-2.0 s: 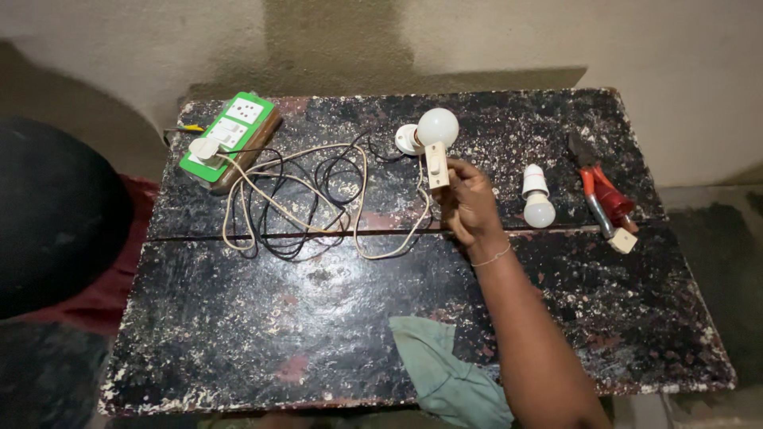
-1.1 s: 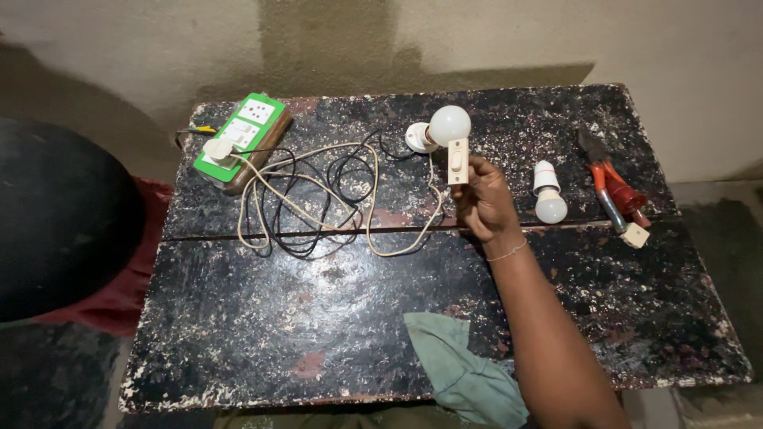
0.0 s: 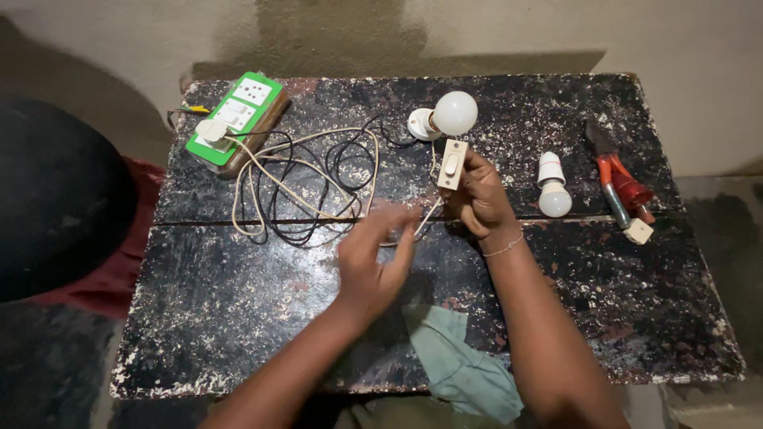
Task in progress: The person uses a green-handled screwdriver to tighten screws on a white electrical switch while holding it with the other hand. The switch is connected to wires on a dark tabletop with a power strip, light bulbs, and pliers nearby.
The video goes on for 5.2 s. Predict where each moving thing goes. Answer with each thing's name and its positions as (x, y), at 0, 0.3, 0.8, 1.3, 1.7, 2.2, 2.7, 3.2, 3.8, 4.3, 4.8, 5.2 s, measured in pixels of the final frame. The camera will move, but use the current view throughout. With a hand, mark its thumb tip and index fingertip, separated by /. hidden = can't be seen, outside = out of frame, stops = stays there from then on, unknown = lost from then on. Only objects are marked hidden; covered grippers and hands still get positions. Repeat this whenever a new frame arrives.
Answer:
white electrical switch: (452, 164) (444, 167) (418, 181) (409, 171) (400, 167) (401, 176) (404, 177) (409, 182) stops
left hand: (411, 229)/(414, 212) (429, 179)/(435, 170) (411, 187)/(417, 178) (404, 181)/(404, 163) (395, 175)/(382, 146) (394, 184)/(387, 160) (395, 189)/(391, 177) stops
right hand: (459, 167)/(448, 154) (454, 172)/(447, 163) (429, 184)/(427, 175) (420, 173)/(419, 162) (403, 192)/(409, 158) (419, 180)/(418, 170) (420, 179)/(419, 172) (416, 186)/(421, 178) (419, 181)/(422, 177) (422, 182)/(424, 178) (416, 184)/(428, 170) (421, 181)/(428, 175)

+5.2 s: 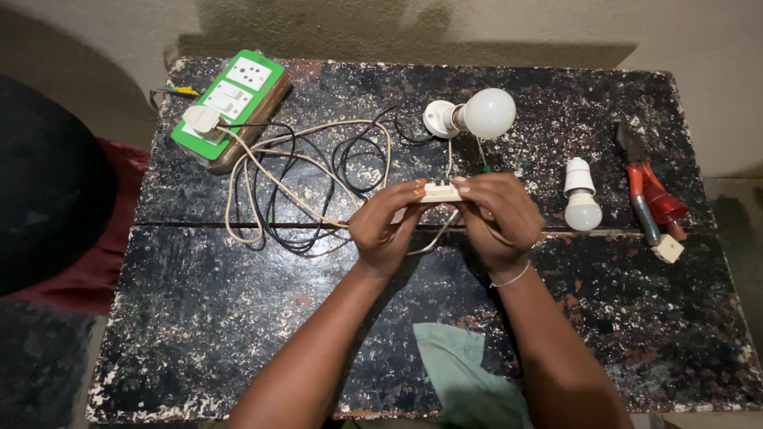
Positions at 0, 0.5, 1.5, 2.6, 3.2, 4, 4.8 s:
white electrical switch: (440, 193) (445, 194) (423, 175) (432, 180) (439, 182) stops
left hand: (426, 200)/(419, 190) (428, 201)/(421, 189) (417, 176)/(427, 172) (430, 179)/(434, 176) (439, 184)/(439, 177) stops
right hand: (453, 192)/(464, 188) (460, 199)/(453, 177) (527, 170)/(517, 161) (480, 169)/(477, 156) (462, 177)/(462, 168) (459, 180)/(457, 170) (465, 184)/(457, 172)

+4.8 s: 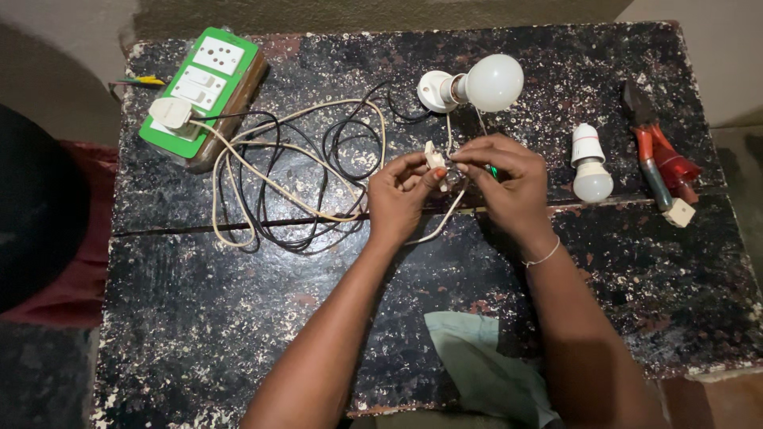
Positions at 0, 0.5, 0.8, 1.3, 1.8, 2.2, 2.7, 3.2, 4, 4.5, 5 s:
white electrical switch: (436, 164) (437, 165) (437, 166) (437, 167) (437, 168) (436, 166) (415, 154) (413, 155) (418, 157) (425, 157) (430, 159)
left hand: (439, 169)/(432, 154) (438, 170)/(432, 155) (438, 171)/(432, 157) (439, 171)/(433, 160) (439, 173)/(435, 165) (435, 165)/(434, 160) (418, 153)/(416, 149) (417, 159)/(413, 150) (415, 156)/(420, 156) (425, 160)/(423, 152) (431, 165)/(431, 155)
right hand: (464, 167)/(456, 155) (467, 165)/(459, 155) (462, 162)/(458, 157) (457, 162)/(461, 155) (449, 163)/(460, 162) (456, 161)/(451, 152) (500, 150)/(497, 138) (466, 161)/(464, 142) (474, 154)/(478, 149) (457, 164)/(454, 154) (454, 162)/(457, 149)

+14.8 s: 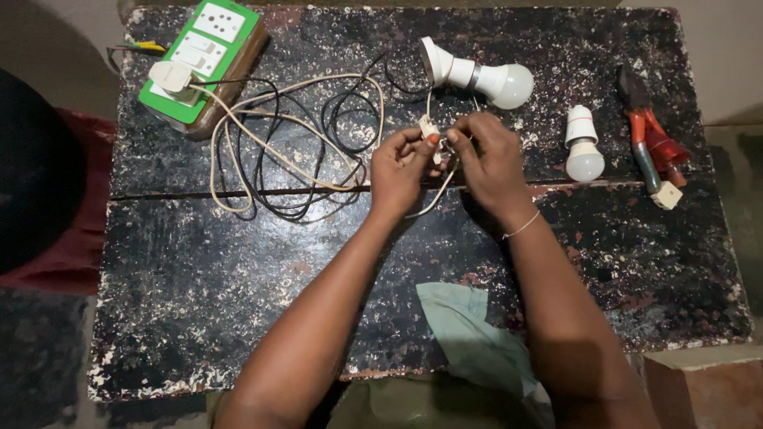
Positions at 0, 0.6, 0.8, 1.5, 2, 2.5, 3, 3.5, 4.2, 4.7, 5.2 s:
white electrical switch: (430, 137) (428, 135) (428, 135) (434, 135) (424, 135) (421, 131) (414, 126) (419, 128) stops
left hand: (430, 137)/(429, 132) (429, 136)/(427, 132) (428, 138)/(427, 134) (433, 137)/(431, 135) (426, 135)/(428, 135) (420, 130)/(424, 133) (415, 126)/(417, 128) (419, 130)/(419, 131) (423, 131)/(424, 128) stops
right hand: (450, 128)/(453, 130) (450, 131)/(456, 126) (452, 130)/(456, 126) (446, 130)/(460, 130) (499, 101)/(495, 111) (465, 131)/(452, 117) (470, 118)/(468, 110) (446, 136)/(448, 124) stops

